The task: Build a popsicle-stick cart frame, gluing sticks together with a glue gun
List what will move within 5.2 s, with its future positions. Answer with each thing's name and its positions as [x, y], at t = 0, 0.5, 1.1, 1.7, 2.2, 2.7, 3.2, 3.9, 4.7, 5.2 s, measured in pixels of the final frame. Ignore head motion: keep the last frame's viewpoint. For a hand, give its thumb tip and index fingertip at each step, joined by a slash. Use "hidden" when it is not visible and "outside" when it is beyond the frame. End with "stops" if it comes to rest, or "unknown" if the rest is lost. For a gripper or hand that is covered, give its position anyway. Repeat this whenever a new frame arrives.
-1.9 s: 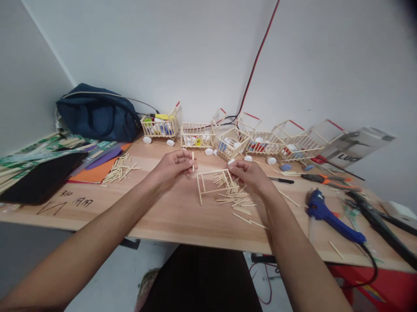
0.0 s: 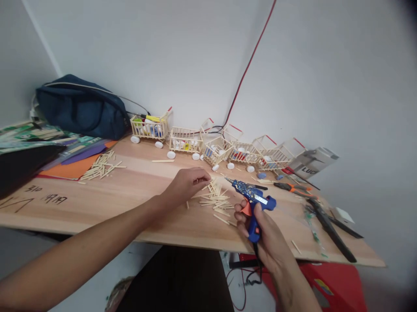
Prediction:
blue hot glue gun: [255, 202] [255, 209] [253, 207] [253, 207] [254, 208] [254, 209] [254, 208] [251, 206] [262, 206] [252, 192]
right hand: [253, 203]/[242, 205] [256, 212]/[244, 221] [252, 213]/[246, 227] [251, 212]/[246, 229] [250, 213]/[249, 233] [251, 214]/[250, 234] [252, 212]/[250, 231] [250, 210]/[242, 222] [257, 206]/[247, 211] [251, 192]/[241, 197]

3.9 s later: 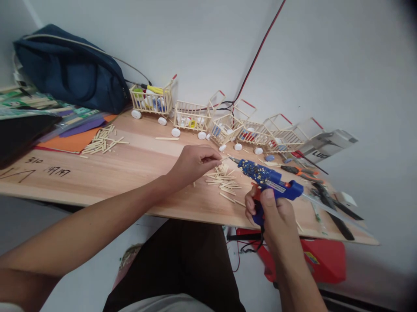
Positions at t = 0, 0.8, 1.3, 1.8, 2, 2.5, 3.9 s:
short wooden stick: [223, 159] [220, 152] [220, 155] [214, 149] stops
blue hot glue gun: [269, 183] [285, 182] [275, 167] [254, 184] [253, 184] stops
left hand: [220, 162]/[222, 163] [221, 156]/[219, 158] [223, 158]/[222, 161] [217, 148]/[213, 151] [215, 147]/[211, 151] stops
right hand: [263, 188]/[251, 200] [273, 184]/[259, 189] [267, 170]/[253, 176] [245, 189]/[237, 195] [243, 190]/[237, 203] [239, 190]/[239, 207] [239, 190]/[239, 208]

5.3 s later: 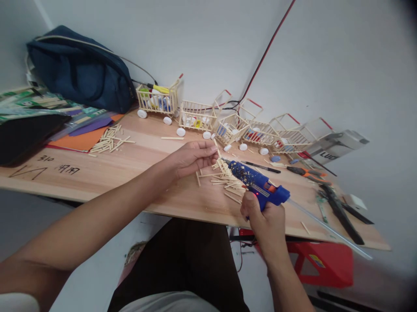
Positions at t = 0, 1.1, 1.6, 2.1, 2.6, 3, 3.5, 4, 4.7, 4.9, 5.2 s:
wooden stick frame: [210, 172] [210, 172] [210, 172] [210, 172] [210, 172] [210, 172] [209, 166] [214, 161] [214, 164] stops
short wooden stick: [217, 148] [220, 155] [217, 151] [216, 148] [221, 152] [207, 152] [200, 151] [207, 159] [206, 163] stops
blue hot glue gun: [258, 185] [279, 180] [250, 190] [300, 194] [304, 199] stops
left hand: [221, 150]/[215, 153] [226, 156]/[218, 155] [222, 151]/[214, 151] [222, 150]/[214, 151] [226, 157]/[217, 157] [213, 154]/[204, 154] [208, 152]/[198, 154] [208, 159]/[205, 159] [208, 163]/[206, 163] stops
right hand: [245, 191]/[247, 211] [262, 191]/[260, 185] [263, 191]/[250, 177] [303, 200]/[300, 190] [301, 179]/[300, 175] [223, 158]/[220, 157] [216, 160]/[217, 162] [219, 155]/[221, 160] stops

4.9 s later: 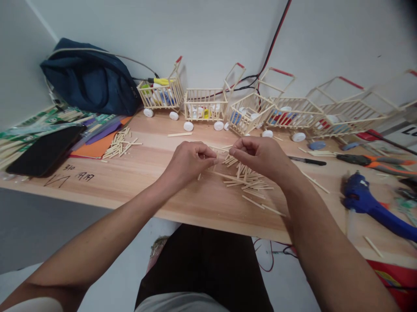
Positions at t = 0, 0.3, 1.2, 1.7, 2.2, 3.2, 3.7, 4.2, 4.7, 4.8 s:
wooden stick frame: [221, 165] [220, 165] [220, 166] [221, 163] [221, 164] [228, 165] stops

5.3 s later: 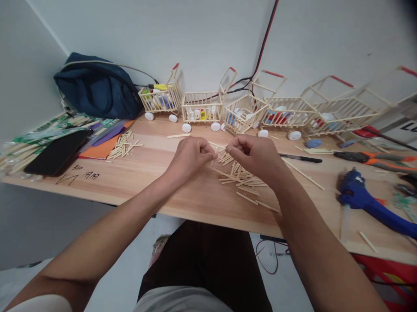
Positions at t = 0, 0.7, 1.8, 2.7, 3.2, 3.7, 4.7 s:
right hand: [230, 150]/[232, 155] [229, 150]/[231, 156] [230, 150]/[232, 155] [229, 143]/[236, 155] [226, 143]/[231, 155] stops

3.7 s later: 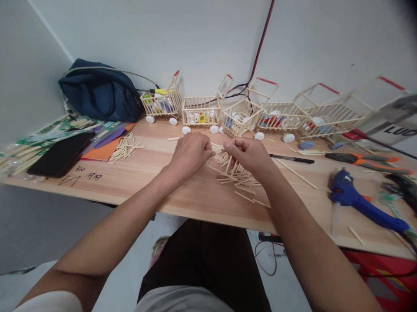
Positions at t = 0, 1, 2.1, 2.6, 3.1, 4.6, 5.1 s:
left hand: [211, 153]/[208, 155] [210, 150]/[208, 155] [209, 151]/[207, 156] [208, 152]/[208, 156] [208, 152]/[206, 157] [212, 145]/[206, 152] [211, 142]/[207, 149]

